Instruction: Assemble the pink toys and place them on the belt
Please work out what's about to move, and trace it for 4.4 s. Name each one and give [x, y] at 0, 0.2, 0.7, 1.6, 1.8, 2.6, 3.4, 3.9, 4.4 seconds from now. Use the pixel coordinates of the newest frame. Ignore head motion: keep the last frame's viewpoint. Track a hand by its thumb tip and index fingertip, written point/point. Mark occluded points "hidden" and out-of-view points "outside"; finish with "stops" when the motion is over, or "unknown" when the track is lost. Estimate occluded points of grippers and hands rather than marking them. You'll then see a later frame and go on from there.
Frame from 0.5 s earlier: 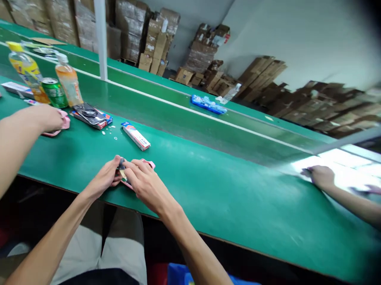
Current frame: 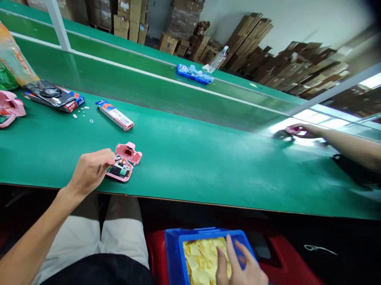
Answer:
pink toy camera: [123, 164] [120, 166] [108, 162] [117, 158] [118, 158] [96, 157] [54, 118] [58, 124] [65, 139]
left hand: [114, 162]/[109, 171] [120, 168]/[120, 170] [116, 168]/[120, 157] [115, 176]/[120, 166] [117, 177]/[123, 169] [83, 156]/[92, 143] [42, 106]/[77, 103] [54, 122]/[73, 115] [65, 128]/[76, 128]
right hand: [216, 244]/[217, 233] [140, 174]/[133, 164] [121, 162]/[118, 159] [125, 179]/[115, 166] [137, 179]/[124, 175] [101, 132]/[118, 136] [71, 81]/[102, 112] [91, 133]/[91, 127] [95, 149]/[105, 142]

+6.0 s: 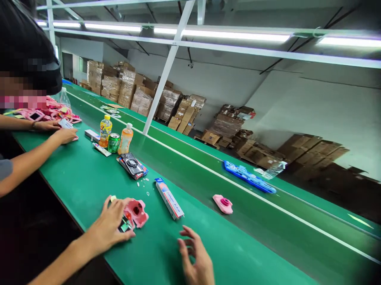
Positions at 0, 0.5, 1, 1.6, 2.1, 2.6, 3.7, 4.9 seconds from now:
pink toy camera: [132, 216] [151, 251] [142, 268] [139, 264] [141, 249] [148, 252] [147, 249] [147, 255]
yellow adhesive backing paper: [113, 199] [132, 235] [137, 226] [133, 229] outside hidden hidden hidden
left hand: [133, 229]/[134, 201] [132, 236]/[132, 231] [140, 226]/[136, 225] [142, 231]/[138, 222] [139, 235]/[139, 220] [143, 265]/[149, 258] [138, 247]/[140, 252] [132, 273]/[144, 258]
right hand: [182, 234]/[185, 223] [140, 243]/[139, 229] [141, 224]/[137, 217] [142, 231]/[135, 229] outside unknown

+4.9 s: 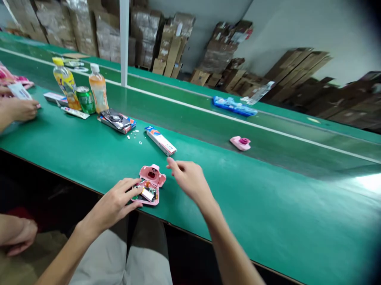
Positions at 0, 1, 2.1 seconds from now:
pink toy camera: [149, 186] [150, 165] [166, 174]
left hand: [139, 201]/[147, 189] [127, 154]/[146, 145] [153, 169]/[152, 150]
right hand: [161, 164]/[163, 173] [158, 158]/[138, 162] [168, 163]/[164, 150]

